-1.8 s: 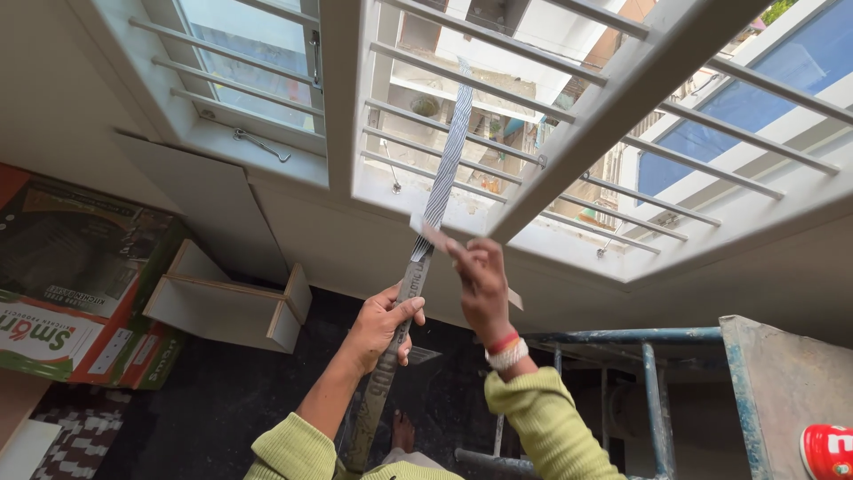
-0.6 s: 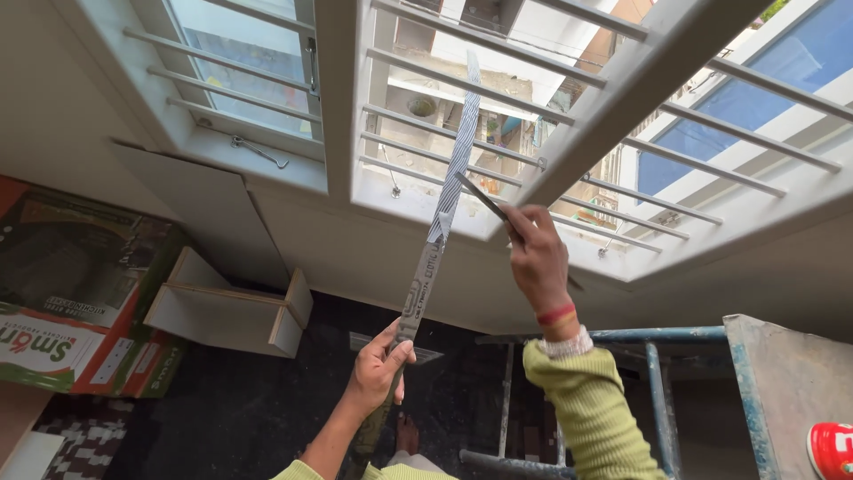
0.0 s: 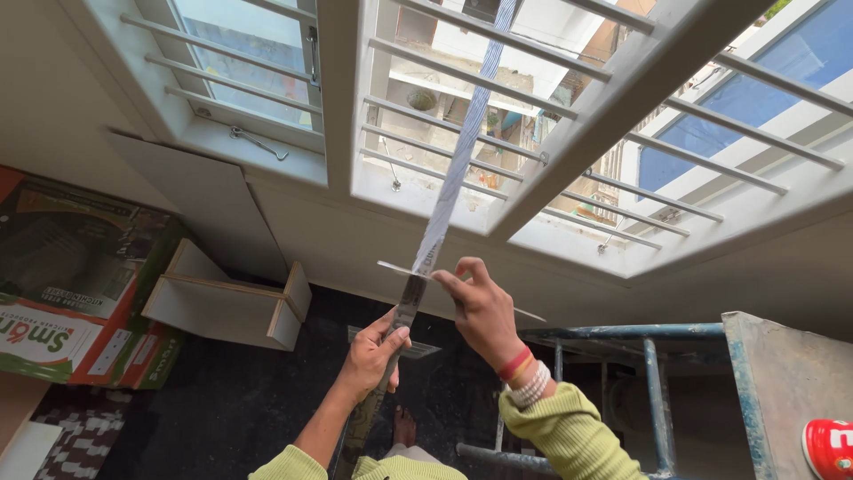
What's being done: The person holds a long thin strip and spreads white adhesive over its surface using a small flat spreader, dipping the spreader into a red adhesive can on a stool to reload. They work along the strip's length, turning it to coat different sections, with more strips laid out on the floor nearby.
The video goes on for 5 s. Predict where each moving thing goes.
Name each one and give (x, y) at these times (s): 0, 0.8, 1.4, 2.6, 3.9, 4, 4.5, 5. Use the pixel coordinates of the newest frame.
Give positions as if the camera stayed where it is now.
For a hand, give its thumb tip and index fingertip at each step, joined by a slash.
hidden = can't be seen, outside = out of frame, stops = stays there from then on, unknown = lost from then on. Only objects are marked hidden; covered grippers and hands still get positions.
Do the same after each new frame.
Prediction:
long thin laminate strip: (429, 248) (434, 255) (436, 263) (426, 260) (427, 269) (429, 265) (426, 259) (424, 267)
small flat spreader: (460, 289) (511, 195) (483, 248) (505, 226) (504, 253) (520, 200) (465, 287) (492, 288)
left hand: (406, 330)/(409, 303) (424, 310)/(428, 283) (436, 303)/(437, 278) (407, 351)/(411, 321) (414, 339)/(414, 309) (416, 338)/(415, 307) (417, 330)/(421, 305) (424, 304)/(430, 285)
right hand: (454, 279)/(439, 268) (501, 198)/(490, 186) (473, 257)/(464, 235) (499, 236)/(498, 213) (502, 249)/(487, 237) (509, 211)/(493, 197) (463, 288)/(445, 271) (492, 286)/(474, 268)

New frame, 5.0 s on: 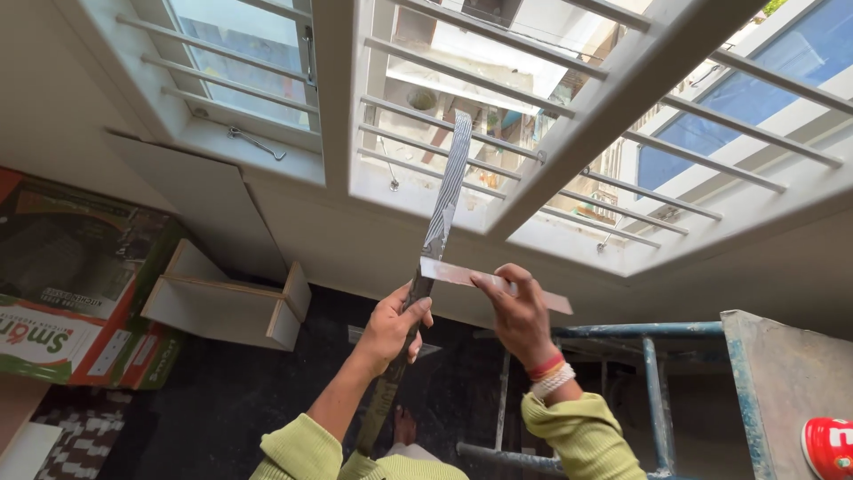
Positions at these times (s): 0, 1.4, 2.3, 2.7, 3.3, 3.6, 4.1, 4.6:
small flat spreader: (496, 285) (461, 268) (470, 270) (487, 295) (461, 261) (462, 286) (467, 328) (502, 235)
left hand: (427, 301)/(433, 283) (441, 304)/(442, 282) (397, 342)/(406, 314) (399, 340)/(408, 314) (401, 341)/(408, 316) (404, 341)/(413, 317) (399, 338)/(407, 315) (406, 342)/(414, 320)
right hand: (495, 283)/(478, 266) (451, 272)/(454, 258) (456, 275)/(453, 254) (470, 299)/(462, 279) (467, 251)/(455, 247) (464, 276)/(454, 278) (472, 314)/(462, 315) (489, 231)/(480, 219)

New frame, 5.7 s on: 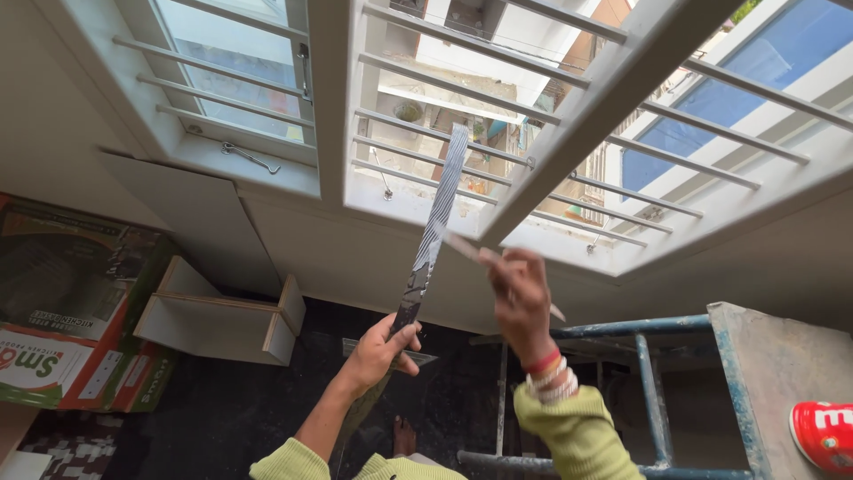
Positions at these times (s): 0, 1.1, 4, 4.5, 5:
long thin laminate strip: (421, 273) (426, 271) hidden hidden (381, 260)
small flat spreader: (497, 269) (469, 259) outside outside outside
left hand: (408, 327)/(415, 330) (401, 362)/(412, 361) unknown
right hand: (487, 275)/(479, 256) (459, 268)/(450, 249) outside outside outside

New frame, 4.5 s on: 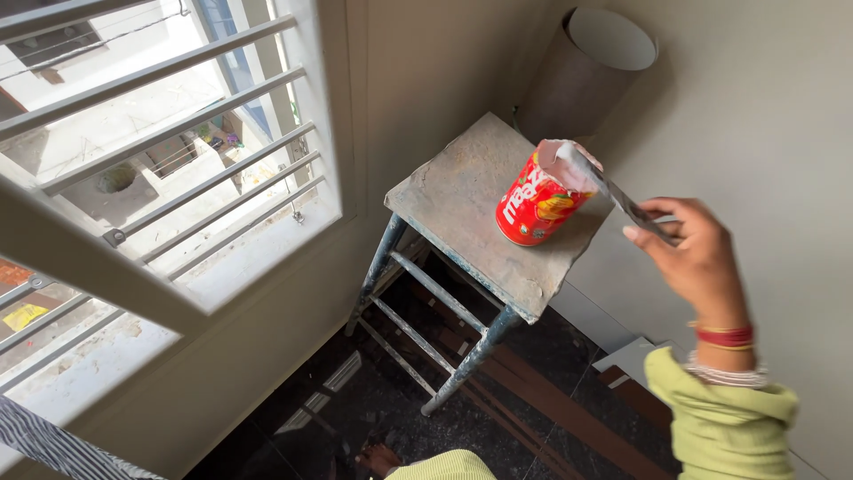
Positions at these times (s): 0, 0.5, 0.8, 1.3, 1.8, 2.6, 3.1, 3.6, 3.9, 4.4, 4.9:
small flat spreader: (640, 216) (587, 213) (339, 359) outside outside outside outside outside outside outside outside
right hand: (631, 229)/(641, 207) (580, 242)/(583, 198) (345, 369)/(329, 357) outside outside outside outside outside/(156, 479) outside outside outside

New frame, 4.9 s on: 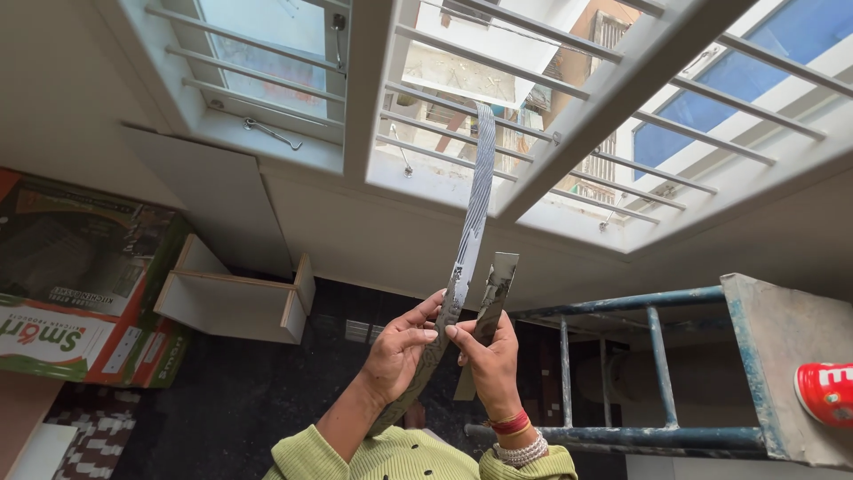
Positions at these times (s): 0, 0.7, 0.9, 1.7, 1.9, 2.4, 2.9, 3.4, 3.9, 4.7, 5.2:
long thin laminate strip: (462, 269) (458, 274) (456, 275) (447, 274) (454, 267) (450, 257) (440, 253) (436, 263) (434, 267) (446, 260) (446, 266)
small flat spreader: (486, 323) (485, 328) (485, 326) (480, 316) (493, 304) (549, 208) (506, 221) (486, 258) (500, 279) (511, 242) (493, 238)
left hand: (431, 335)/(449, 296) (407, 317)/(425, 272) (399, 323)/(407, 271) (427, 386)/(416, 323) (443, 397)/(417, 349) (426, 360)/(420, 309) (421, 361)/(417, 313) (415, 355)/(405, 309) (420, 344)/(413, 298) (436, 333)/(431, 286) (442, 316)/(435, 270)
right hand: (453, 329)/(466, 315) (451, 335)/(465, 319) (449, 333)/(466, 319) (444, 323)/(462, 310) (455, 311)/(472, 299) (542, 206)/(534, 184) (500, 220)/(483, 204) (487, 264)/(465, 245) (489, 286)/(481, 269) (494, 239)/(483, 226) (487, 246)/(485, 222)

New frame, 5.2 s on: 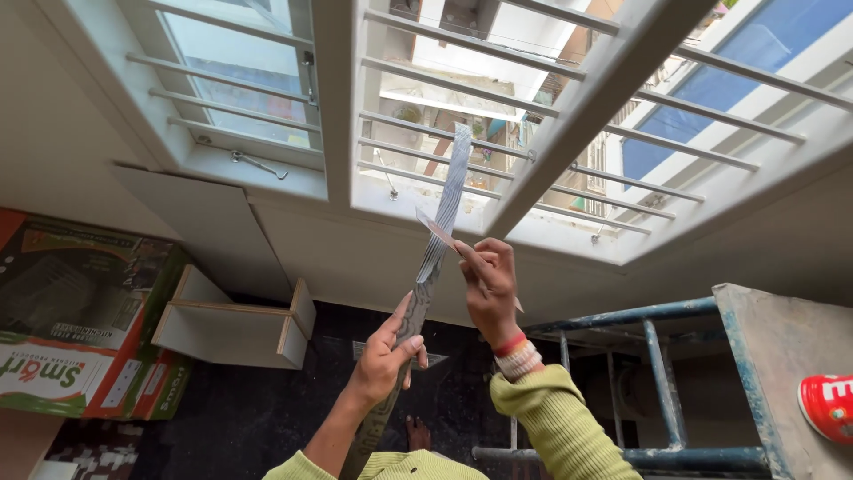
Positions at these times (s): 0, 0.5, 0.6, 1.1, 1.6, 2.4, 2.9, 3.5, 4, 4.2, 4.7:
small flat spreader: (468, 259) (445, 294) (442, 289) (510, 217) (490, 252) (486, 299) (488, 259) (473, 293) (511, 236) (495, 232) (463, 291)
left hand: (421, 338)/(414, 293) (425, 318)/(412, 278) (425, 313)/(413, 272) (406, 368)/(405, 326) (411, 371)/(412, 331) (406, 352)/(402, 314) (418, 341)/(414, 304) (419, 327)/(414, 290) (399, 379)/(401, 338) (407, 371)/(409, 330) (408, 356)/(408, 318)
right hand: (463, 267)/(457, 244) (439, 302)/(439, 288) (425, 298)/(434, 288) (514, 223)/(502, 194) (477, 245)/(463, 233) (485, 296)/(469, 285) (474, 256)/(462, 244) (464, 298)/(455, 283) (488, 229)/(480, 213) (481, 232)/(470, 221) (458, 292)/(446, 278)

